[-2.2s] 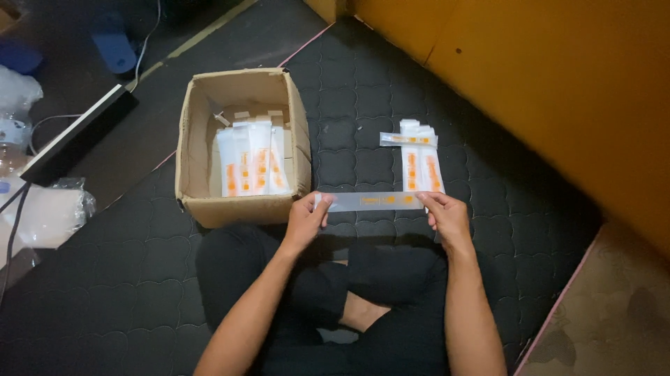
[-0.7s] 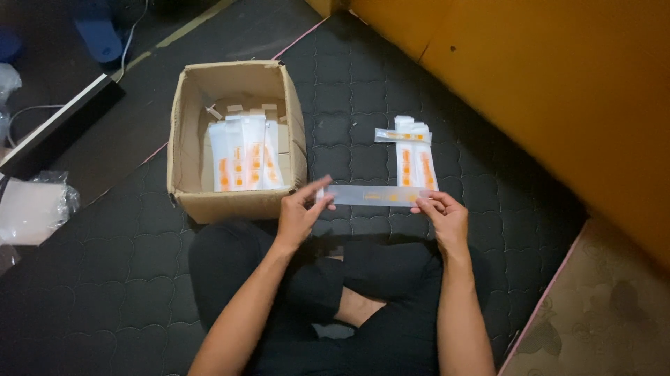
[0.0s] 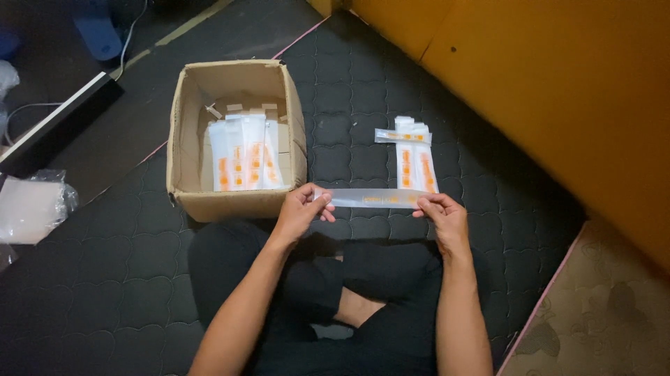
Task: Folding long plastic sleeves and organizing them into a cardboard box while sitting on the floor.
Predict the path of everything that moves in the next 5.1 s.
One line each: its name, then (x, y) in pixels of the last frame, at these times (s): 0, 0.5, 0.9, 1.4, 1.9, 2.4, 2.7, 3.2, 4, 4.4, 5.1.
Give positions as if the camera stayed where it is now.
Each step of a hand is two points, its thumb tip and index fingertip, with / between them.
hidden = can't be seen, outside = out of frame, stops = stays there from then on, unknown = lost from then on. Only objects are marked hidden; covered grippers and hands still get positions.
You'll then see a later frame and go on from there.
long clear plastic sleeve with orange print: (372, 198) (372, 197) (372, 197) (370, 191) (374, 195) (375, 194) (379, 205) (373, 207) (356, 212) (367, 197) (350, 177)
left hand: (328, 197)/(331, 195) (329, 196)/(331, 194) (329, 195)/(332, 193) (326, 194)/(329, 191) (329, 196)/(331, 194) (332, 198)/(334, 197) (351, 238)/(355, 235) (365, 179)/(369, 167) (343, 128)/(337, 134) (357, 154)/(356, 153) (344, 130)/(342, 133)
right hand: (421, 201)/(424, 195) (421, 201)/(424, 195) (421, 200)/(424, 195) (394, 206)/(383, 199) (360, 189)/(344, 182) (419, 187)/(406, 190) (412, 161)/(397, 164) (381, 169)/(371, 173) (359, 218)/(349, 214) (366, 206)/(354, 200) (352, 222)/(340, 218)

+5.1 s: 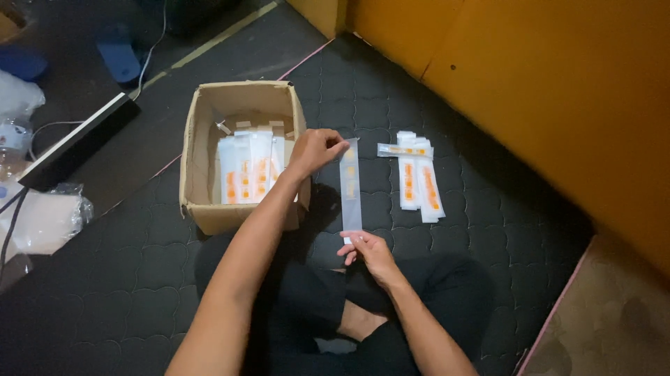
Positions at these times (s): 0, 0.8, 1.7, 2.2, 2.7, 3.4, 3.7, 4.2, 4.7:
long clear plastic sleeve with orange print: (351, 191) (353, 193) (370, 207) (367, 214) (363, 207) (363, 215) (364, 216) (365, 216) (372, 219)
left hand: (344, 147)/(343, 149) (347, 148)/(345, 150) (355, 209)/(351, 209) (361, 248)/(360, 247) (361, 253)/(358, 255) (364, 256)/(374, 268) (365, 256)/(375, 270) (366, 258)/(376, 268) (356, 197)/(356, 201)
right hand: (353, 236)/(341, 231) (355, 238)/(343, 232) (388, 202)/(376, 202) (372, 176)/(361, 177) (370, 190)/(367, 171) (368, 193)/(361, 175) (369, 194)/(362, 174) (363, 202)/(362, 175) (359, 208)/(361, 182)

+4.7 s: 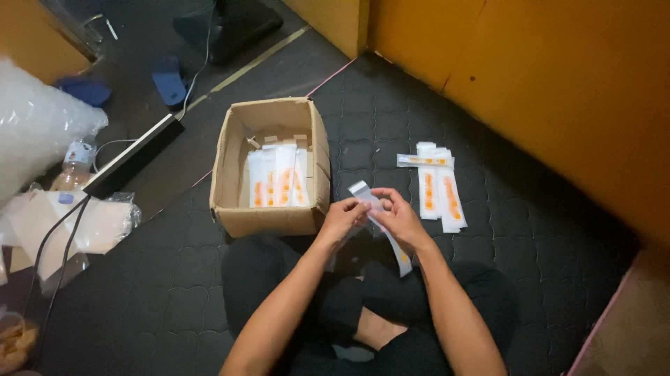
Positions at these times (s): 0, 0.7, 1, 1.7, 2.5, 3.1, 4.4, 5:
long clear plastic sleeve with orange print: (384, 226) (359, 208) (357, 204) (358, 202) (359, 203) (396, 167) (418, 179) (419, 175)
left hand: (369, 205)/(369, 208) (326, 203)/(324, 206) (322, 203)/(322, 206) (322, 202)/(323, 205) (322, 201)/(322, 205) (384, 139)/(378, 147) (400, 149)/(396, 150) (398, 152)/(397, 152)
right hand: (371, 214)/(373, 190) (393, 219)/(394, 212) (400, 208)/(399, 203) (402, 204)/(401, 199) (402, 205)/(401, 199) (407, 212)/(421, 192) (423, 187)/(426, 176) (424, 180)/(421, 171)

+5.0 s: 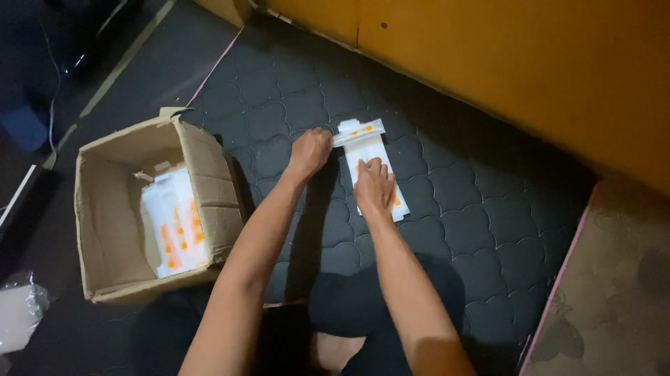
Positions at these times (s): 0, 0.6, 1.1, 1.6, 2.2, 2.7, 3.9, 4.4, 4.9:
long clear plastic sleeve with orange print: (359, 167) (358, 169) (372, 175) stops
narrow folded plastic sleeve with orange print: (357, 134) (360, 138) (364, 149) (372, 150) stops
long clear plastic sleeve with orange print: hidden hidden hidden hidden (216, 212) (220, 217) (219, 207) (308, 229) (313, 233)
left hand: (328, 145)/(327, 145) (331, 148)/(328, 149) (332, 165)/(328, 144) (177, 173)/(171, 167) (206, 213)/(206, 211) (215, 213)/(218, 216) (215, 188)/(216, 194) (309, 188)/(307, 190) (312, 185)/(309, 180)
right hand: (365, 175)/(360, 162) (363, 175)/(359, 165) (360, 175)/(360, 165) (278, 206)/(274, 197) (224, 229)/(232, 216) (216, 215)/(234, 191) (232, 242)/(240, 246) (316, 275)/(320, 276) (321, 285)/(327, 282)

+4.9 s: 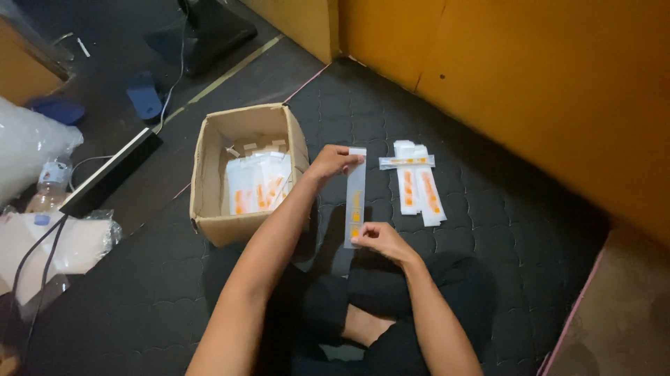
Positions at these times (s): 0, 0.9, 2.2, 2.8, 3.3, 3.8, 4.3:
long clear plastic sleeve with orange print: (355, 198) (357, 197) (357, 215) (358, 214) (360, 216) stops
left hand: (363, 160)/(360, 159) (364, 159)/(361, 157) (312, 210)/(311, 203) (313, 212)/(311, 198) (315, 217)/(315, 200) (313, 219)/(319, 215) (320, 221)/(318, 212)
right hand: (352, 243)/(358, 242) (354, 240)/(359, 241) (404, 216)/(405, 214) (404, 215)/(406, 213) (405, 212)/(408, 211) (420, 208)/(414, 209) (411, 215)/(414, 209)

